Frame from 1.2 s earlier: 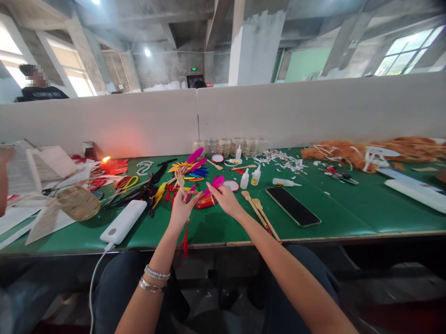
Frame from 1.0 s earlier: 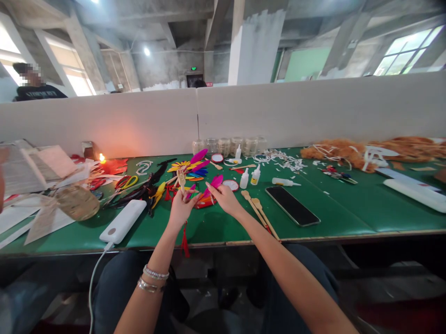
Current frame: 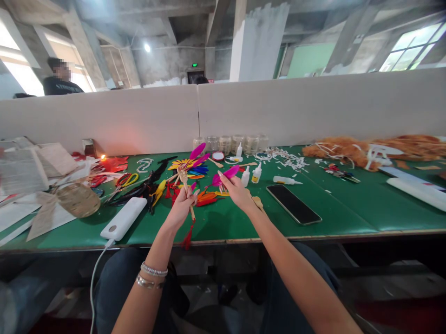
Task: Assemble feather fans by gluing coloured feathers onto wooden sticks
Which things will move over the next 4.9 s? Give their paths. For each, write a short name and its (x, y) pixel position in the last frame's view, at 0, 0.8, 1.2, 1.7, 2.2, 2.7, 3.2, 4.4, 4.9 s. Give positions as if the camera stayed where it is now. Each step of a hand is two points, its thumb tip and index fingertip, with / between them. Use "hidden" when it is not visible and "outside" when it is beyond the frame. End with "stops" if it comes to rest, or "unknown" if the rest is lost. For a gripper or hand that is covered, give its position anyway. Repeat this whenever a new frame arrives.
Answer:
bunch of magenta feathers: (198, 152) (212, 157) (209, 163) (209, 160) (203, 161) (206, 164) (203, 166) (211, 168) (207, 163)
left hand: (202, 192)/(188, 195) (209, 197)/(195, 197) (205, 192)/(191, 198) (206, 193)/(192, 197) (209, 198)/(191, 196) (210, 199)/(196, 194) (211, 199)/(199, 191) (209, 198)/(203, 193) (210, 200)/(196, 195)

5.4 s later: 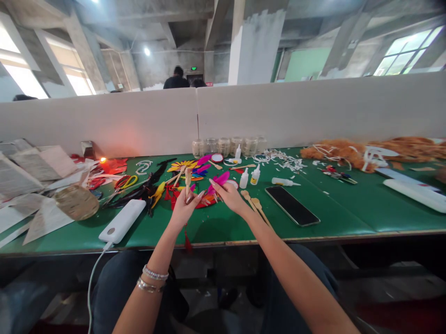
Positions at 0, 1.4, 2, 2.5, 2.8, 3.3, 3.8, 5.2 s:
bunch of magenta feathers: (203, 162) (209, 162) (202, 165) (219, 162) (218, 164) (221, 168) (221, 167) (226, 172)
magenta feather: (222, 179) (222, 182) (233, 174) (235, 174) (237, 172) (251, 170) (246, 171) (235, 179)
left hand: (204, 195)/(189, 199) (201, 196)/(190, 197) (203, 195)/(192, 200) (202, 195)/(198, 201) (199, 193)/(190, 203) (200, 193)/(193, 203) stops
right hand: (212, 182)/(222, 193) (211, 187)/(211, 193) (221, 176)/(221, 188) (224, 177)/(224, 187) (225, 174)/(222, 182) (237, 168)/(237, 168) (234, 169)/(232, 172) (222, 175)/(224, 179)

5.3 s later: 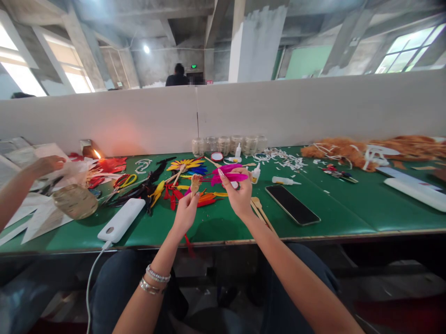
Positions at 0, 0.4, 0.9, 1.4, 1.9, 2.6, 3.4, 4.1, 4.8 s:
right hand: (222, 174)/(223, 178) (221, 174)/(223, 177) (224, 172)/(226, 175) (226, 172)/(224, 171) (218, 179)/(219, 181) (216, 180)/(216, 184) (225, 175)/(221, 178) (217, 181)/(215, 183) (215, 181)/(219, 194)

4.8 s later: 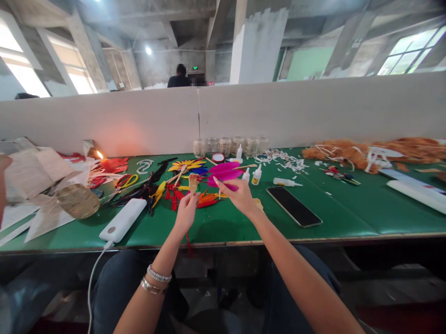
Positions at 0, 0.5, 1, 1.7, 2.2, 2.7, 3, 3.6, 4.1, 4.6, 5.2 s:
wooden fan stick with red tassel: (193, 191) (193, 191) (194, 191) (196, 192) (199, 195) (200, 196) (201, 196) (196, 193) stops
bunch of magenta feathers: (224, 171) (225, 172) (226, 174) (229, 178) (228, 183) (230, 185) (232, 185) (228, 176) (228, 176) (222, 170) (224, 172)
right hand: (217, 182)/(220, 195) (217, 184)/(218, 194) (229, 175)/(226, 179) (231, 178)/(226, 174) (234, 175)/(229, 173) (235, 175)/(231, 172) (235, 173)/(231, 172) (230, 178)/(226, 181) (234, 174)/(228, 179) (223, 182)/(223, 191) (222, 182)/(219, 186)

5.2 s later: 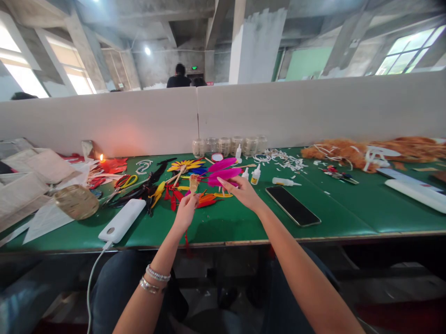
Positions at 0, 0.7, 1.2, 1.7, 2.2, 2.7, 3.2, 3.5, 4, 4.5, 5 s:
wooden fan stick with red tassel: (193, 191) (191, 191) (190, 190) (209, 198) (208, 198) (207, 199) (200, 195) stops
bunch of magenta feathers: (223, 172) (220, 170) (214, 167) (240, 185) (240, 185) (240, 185) (229, 176) stops
left hand: (201, 194)/(195, 203) (200, 191)/(194, 202) (200, 189)/(195, 200) (217, 198)/(211, 208) (216, 199)/(209, 211) (215, 201)/(208, 214) (208, 196)/(203, 207) (205, 193)/(199, 204) (206, 194)/(200, 205) stops
right hand: (221, 182)/(218, 186) (228, 177)/(220, 180) (217, 187)/(217, 195) (218, 181)/(213, 183) (219, 181)/(215, 179) (218, 183)/(215, 184) (207, 188)/(214, 194) (211, 184)/(215, 195) (213, 184)/(210, 191) (213, 183)/(207, 187) (213, 183)/(207, 185)

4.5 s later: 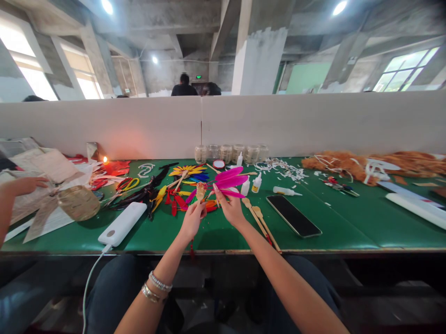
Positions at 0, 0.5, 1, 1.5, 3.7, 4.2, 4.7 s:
bunch of magenta feathers: (230, 181) (230, 181) (231, 181) (236, 185) (217, 184) (186, 167) (190, 167)
left hand: (209, 200)/(201, 212) (209, 201)/(203, 213) (210, 202)/(204, 214) (212, 204)/(205, 215) (207, 200)/(209, 203) (208, 201)/(215, 210) (207, 202)/(213, 213)

